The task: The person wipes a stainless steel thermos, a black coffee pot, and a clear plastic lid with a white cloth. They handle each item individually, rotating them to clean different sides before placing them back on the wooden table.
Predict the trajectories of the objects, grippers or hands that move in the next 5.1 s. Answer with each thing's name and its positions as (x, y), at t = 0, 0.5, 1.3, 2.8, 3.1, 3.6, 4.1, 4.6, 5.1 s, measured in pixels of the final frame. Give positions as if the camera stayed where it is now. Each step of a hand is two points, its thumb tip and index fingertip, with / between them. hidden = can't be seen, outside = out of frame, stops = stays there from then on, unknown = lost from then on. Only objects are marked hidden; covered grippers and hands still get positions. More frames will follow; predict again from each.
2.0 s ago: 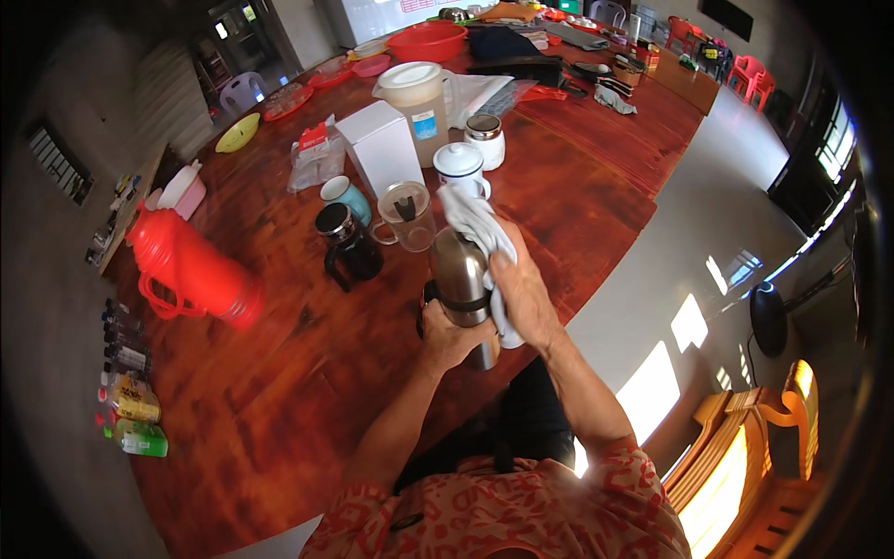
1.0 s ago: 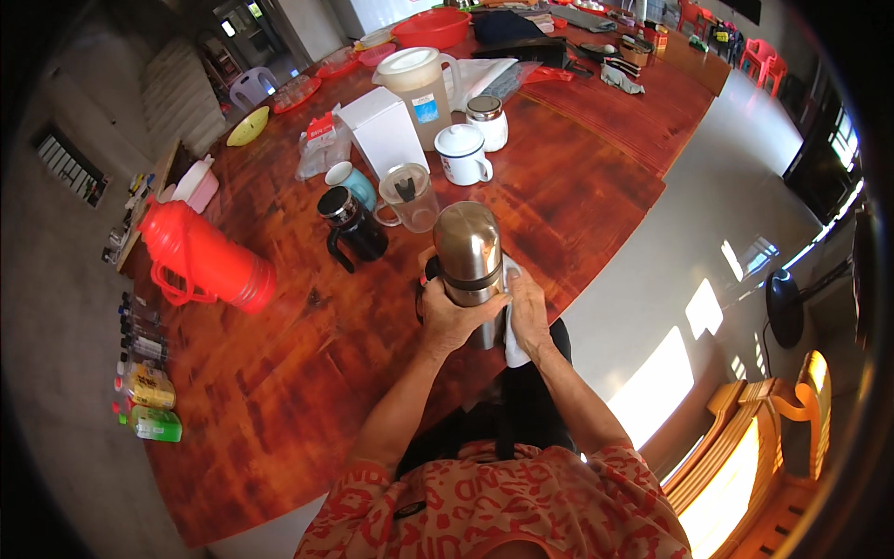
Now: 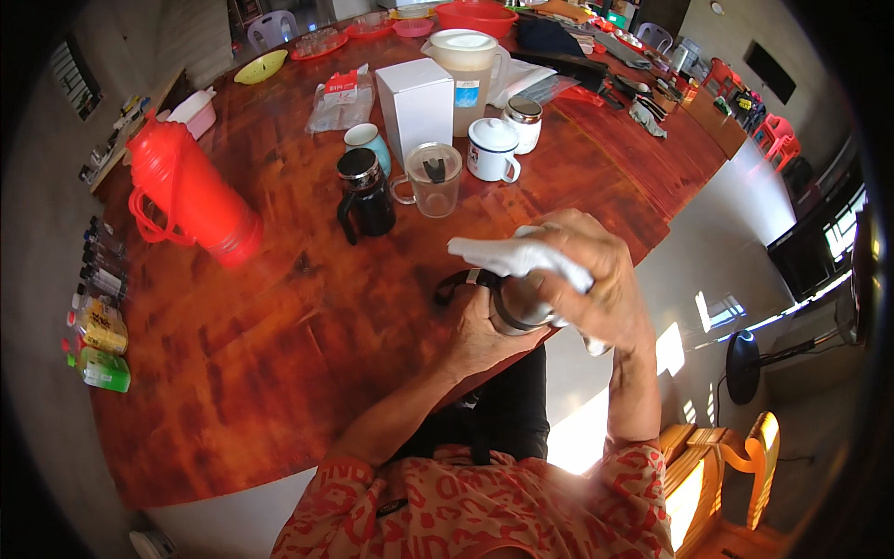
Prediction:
stainless steel thermos: (514, 305) (522, 305) (486, 287) (394, 306) (413, 308) (397, 299) (372, 289) (428, 332) (471, 344)
white cloth: (524, 259) (486, 268) (509, 337) (409, 267) (455, 297) (435, 310) (387, 265) (380, 267) (448, 308)
left hand: (556, 326)/(531, 266) (535, 346)/(523, 267) (515, 315)/(458, 271) (374, 309)/(355, 243) (366, 308)/(351, 246) (394, 317)/(364, 251) (381, 306)/(348, 249) (399, 335)/(363, 248) (527, 322)/(468, 248)
right hand: (545, 288)/(526, 251) (529, 243)/(495, 264) (514, 299)/(508, 293) (415, 270)/(408, 247) (465, 294)/(455, 282) (432, 336)/(438, 294) (404, 283)/(395, 251) (404, 271)/(395, 253) (480, 336)/(455, 302)

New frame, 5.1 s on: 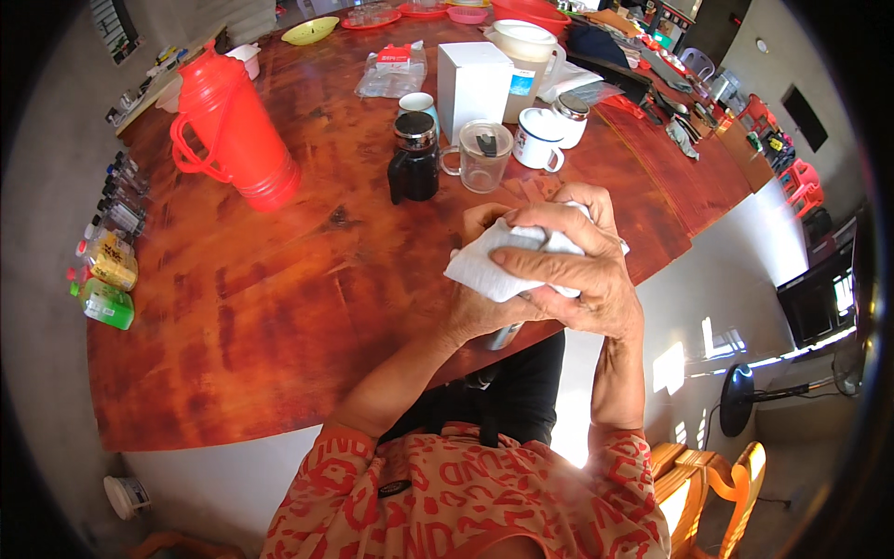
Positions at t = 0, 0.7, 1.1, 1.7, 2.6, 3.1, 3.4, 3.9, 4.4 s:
stainless steel thermos: (511, 307) (519, 264) (491, 247) (489, 244) (463, 260) (471, 264) (491, 267) (514, 308) (515, 320)
white cloth: (503, 263) (568, 227) (518, 293) (517, 266) (510, 331) (558, 333) (549, 337) (554, 276) (544, 298)
left hand: (563, 296)/(524, 212) (546, 299)/(505, 189) (510, 252)/(461, 187) (501, 243)/(456, 192) (424, 257)/(431, 209) (412, 232)/(447, 200) (452, 222)/(488, 208) (482, 244)/(522, 240) (489, 233)/(531, 245)
right hand: (529, 295)/(511, 257) (569, 236)/(569, 199) (520, 294)/(526, 268) (517, 263)/(517, 241) (555, 288)/(531, 264) (585, 322)/(562, 292) (548, 353)/(543, 326) (544, 279)/(546, 259) (552, 318)/(546, 298)

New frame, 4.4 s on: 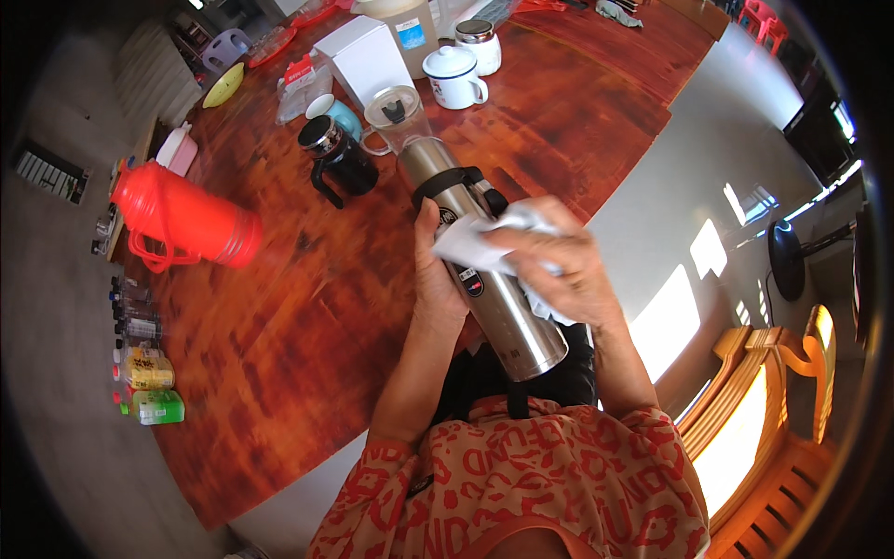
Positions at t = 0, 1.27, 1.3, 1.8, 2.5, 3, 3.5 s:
stainless steel thermos: (482, 277) (469, 241) (470, 242) (439, 229) (428, 238) (434, 223) (448, 256)
white cloth: (492, 245) (510, 310) (510, 311) (503, 267) (534, 288) (476, 259) (517, 282)
left hand: (414, 201)/(469, 191) (422, 194)/(469, 187) (421, 194)/(468, 187) (371, 191)/(425, 171) (331, 220)/(380, 175) (364, 230)/(433, 193) (374, 236)/(439, 194)
right hand: (512, 262)/(492, 244) (513, 341)/(501, 328) (514, 342)/(503, 329) (506, 308)/(496, 287) (529, 245)/(514, 238) (478, 282)/(462, 266) (487, 232)/(471, 219)

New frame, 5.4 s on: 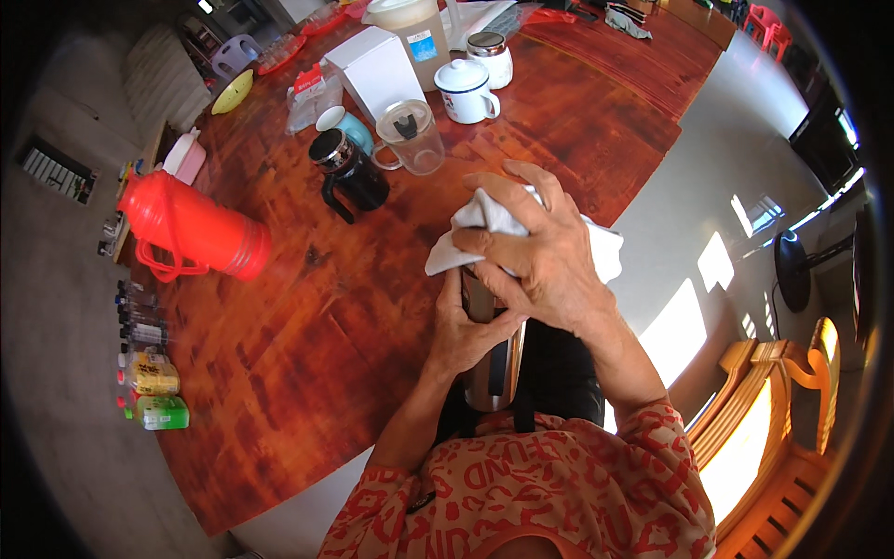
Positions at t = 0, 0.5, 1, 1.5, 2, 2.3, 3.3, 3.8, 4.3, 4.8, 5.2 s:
stainless steel thermos: (487, 307) (492, 295) (432, 264) (406, 263) (404, 269) (394, 259) (406, 275) (446, 286) (413, 268) (431, 263) (477, 283)
white cloth: (486, 224) (517, 229) (468, 254) (477, 258) (508, 330) (522, 280) (503, 286) (511, 308) (536, 332) (522, 288) (523, 240)
left hand: (523, 311)/(482, 242) (508, 309)/(487, 251) (436, 277)/(431, 236) (384, 265)/(398, 222) (353, 267)/(369, 219) (326, 252)/(359, 215) (360, 287)/(400, 214) (431, 317)/(436, 216) (364, 279)/(397, 227) (446, 265)/(436, 218) (509, 309)/(476, 243)
right hand: (490, 261)/(469, 239) (494, 175)/(473, 169) (463, 289)/(457, 228) (480, 286)/(468, 251) (539, 233)/(499, 239) (501, 306)/(524, 249) (498, 308)/(488, 266) (482, 268)/(454, 236) (526, 359)/(498, 285) (511, 334)/(514, 278) (518, 277)/(512, 214)

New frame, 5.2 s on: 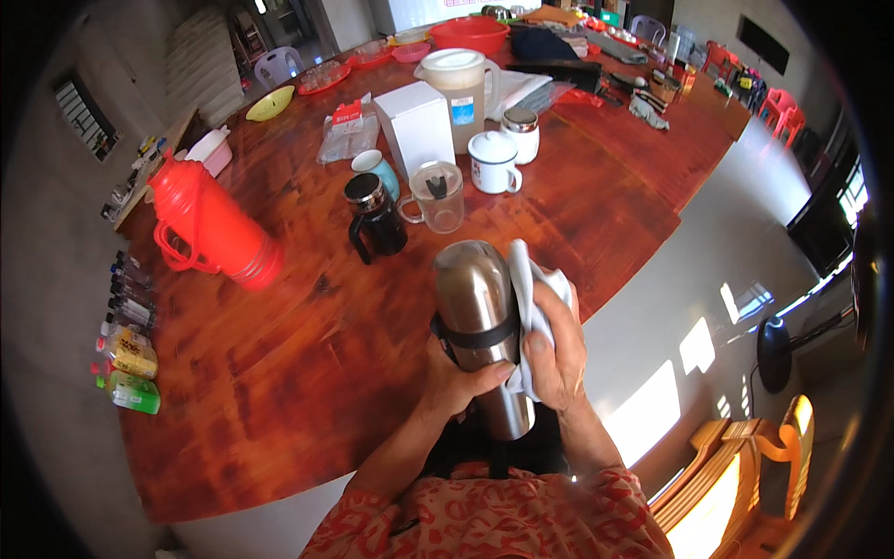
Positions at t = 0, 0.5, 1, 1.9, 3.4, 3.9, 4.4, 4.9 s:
stainless steel thermos: (483, 338) (517, 345) (498, 354) (412, 305) (284, 212) (280, 206) (284, 201) (293, 201)
white cloth: (531, 307) (572, 312) (549, 308) (486, 387) (435, 324) (440, 329) (435, 325) (423, 315)
left hand: (508, 365)/(486, 304) (541, 385)/(508, 300) (508, 362)/(498, 295) (452, 322)/(421, 273) (303, 201)/(259, 195) (301, 194)/(257, 189) (305, 193)/(253, 190) (313, 212)/(274, 203)
right hand: (522, 338)/(526, 285) (593, 312)/(561, 264) (544, 332)/(535, 319) (497, 314)/(482, 300) (441, 343)/(436, 317) (448, 347)/(442, 321) (445, 341)/(438, 317) (438, 341)/(425, 301)

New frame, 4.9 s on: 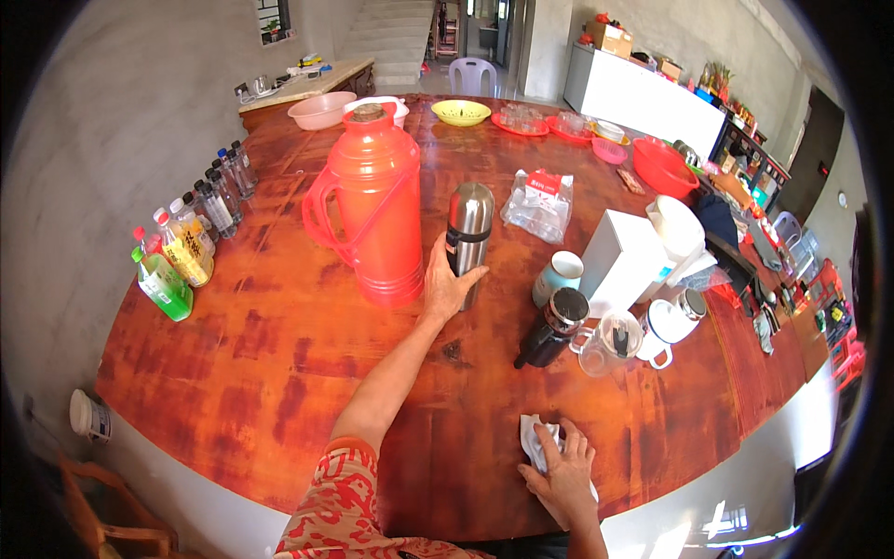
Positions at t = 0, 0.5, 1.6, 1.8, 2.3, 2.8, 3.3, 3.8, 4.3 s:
white cloth: (539, 444) (538, 466) (542, 451) (552, 467) (552, 467) (560, 483) (620, 500) (606, 472) (598, 489)
black coffee pot with handle: (553, 328) (553, 328) (556, 323) (556, 322) (555, 351) (543, 434) (588, 468) (578, 477) (585, 467)
left hand: (483, 272)/(447, 233) (486, 293)/(456, 252) (553, 343)/(535, 344) (551, 338)/(536, 346) (548, 374)/(520, 381) (530, 452)/(504, 457) (570, 484)/(540, 487) (569, 492)/(551, 489) (563, 478)/(542, 482)
right hand: (529, 465)/(542, 429) (492, 339)/(511, 294) (537, 464)/(544, 436) (565, 401)/(589, 360) (570, 378)/(585, 335) (531, 471)/(548, 438) (617, 498)/(645, 476) (605, 466)/(608, 448) (581, 502)/(616, 472)

